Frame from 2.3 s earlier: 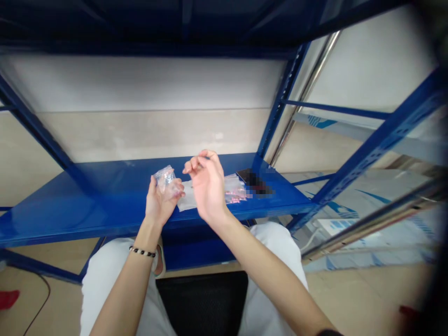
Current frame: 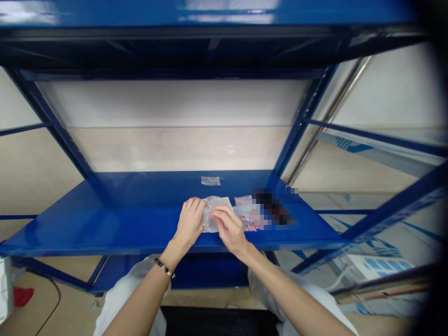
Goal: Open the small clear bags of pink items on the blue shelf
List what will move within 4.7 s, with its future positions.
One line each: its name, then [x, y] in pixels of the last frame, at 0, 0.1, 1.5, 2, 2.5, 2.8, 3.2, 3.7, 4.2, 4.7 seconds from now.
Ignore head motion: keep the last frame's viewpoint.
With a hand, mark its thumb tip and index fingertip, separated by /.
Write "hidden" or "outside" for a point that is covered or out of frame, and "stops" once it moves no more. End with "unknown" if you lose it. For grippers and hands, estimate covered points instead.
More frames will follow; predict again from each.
clear zip bag of pink items: [209, 217] [208, 215] hidden [190, 211] [188, 210] [207, 217] [213, 221] [220, 220] [223, 215] [225, 223]
right hand: [215, 216]/[207, 215] [216, 216]/[209, 216] [198, 299]/[173, 310] unknown

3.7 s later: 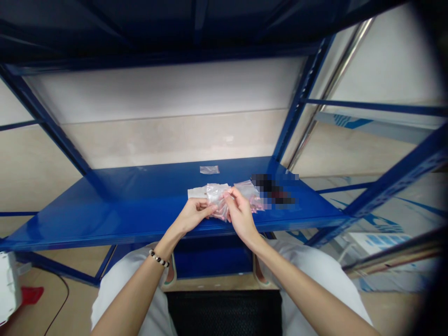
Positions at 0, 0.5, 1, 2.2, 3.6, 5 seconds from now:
clear zip bag of pink items: [219, 202] [220, 195] [226, 200] [212, 199] [218, 214] [217, 212]
left hand: [219, 205]/[218, 212] [217, 201]/[219, 207] [223, 210]/[220, 216] [208, 191]/[209, 196] [217, 197]/[218, 204] [204, 195]/[207, 206]
right hand: [224, 192]/[224, 199] [231, 188]/[228, 193] [228, 189]/[227, 193] [222, 191]/[222, 200] [218, 196]/[220, 207] [220, 195]/[222, 208]

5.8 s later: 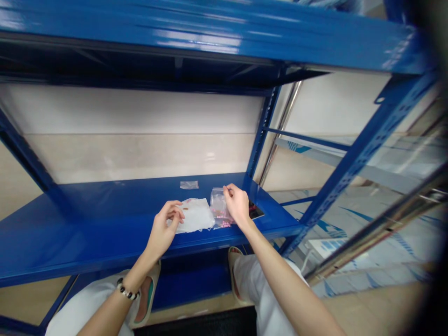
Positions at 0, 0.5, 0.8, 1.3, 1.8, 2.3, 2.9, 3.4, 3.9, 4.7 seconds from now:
small clear zip bag: [189, 185] [189, 185] [189, 185] [185, 185] [179, 186] [167, 189] [186, 219] [187, 220] [193, 214] [181, 213]
left hand: [182, 212]/[184, 207] [202, 238]/[210, 227] [201, 233]/[205, 226] [200, 232]/[204, 225] [200, 232]/[204, 225] [184, 222]/[191, 219] [189, 220]/[190, 218] [187, 219]/[187, 219] [195, 230]/[196, 223] [176, 218]/[183, 203]
right hand: [225, 187]/[225, 193] [223, 188]/[223, 186] [196, 189]/[190, 182] [197, 188]/[193, 189] unknown

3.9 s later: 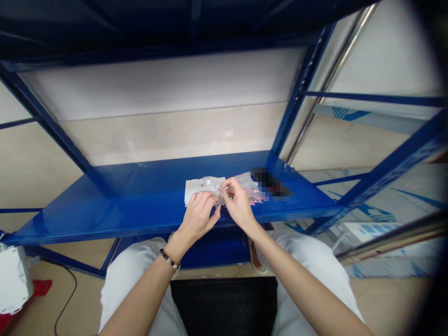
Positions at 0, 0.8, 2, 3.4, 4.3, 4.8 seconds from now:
small clear zip bag: [218, 191] [207, 190] [195, 190] [183, 193] [196, 197] [192, 198]
left hand: [219, 207]/[219, 202] [199, 196]/[205, 182] [198, 188]/[198, 180] [183, 176]/[194, 181] [204, 187]/[206, 187] [203, 186]/[204, 187]
right hand: [223, 192]/[221, 190] [216, 187]/[212, 189] [202, 168]/[201, 170] [210, 176]/[209, 178] [210, 171]/[210, 173] [214, 172]/[210, 173]

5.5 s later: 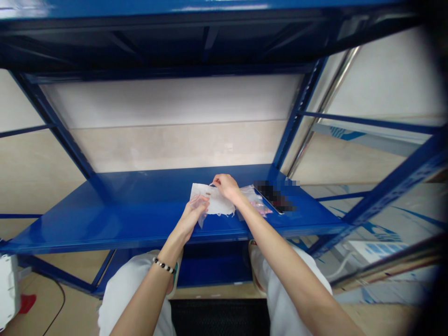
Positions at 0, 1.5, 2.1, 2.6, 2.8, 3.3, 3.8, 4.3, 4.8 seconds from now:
left hand: [211, 202]/[209, 202] [211, 203]/[210, 202] [211, 203]/[210, 201] [210, 202]/[209, 202] [211, 201]/[211, 204] [207, 199]/[209, 199] [200, 195]/[205, 196] [212, 204]/[212, 206] [211, 202]/[215, 206]
right hand: [215, 183]/[213, 185] [215, 187]/[213, 184] [212, 193]/[211, 194] [201, 184]/[203, 185] [196, 193]/[197, 194] [203, 187]/[203, 192] [209, 195]/[207, 198] [196, 198]/[197, 199] [198, 198]/[200, 200]

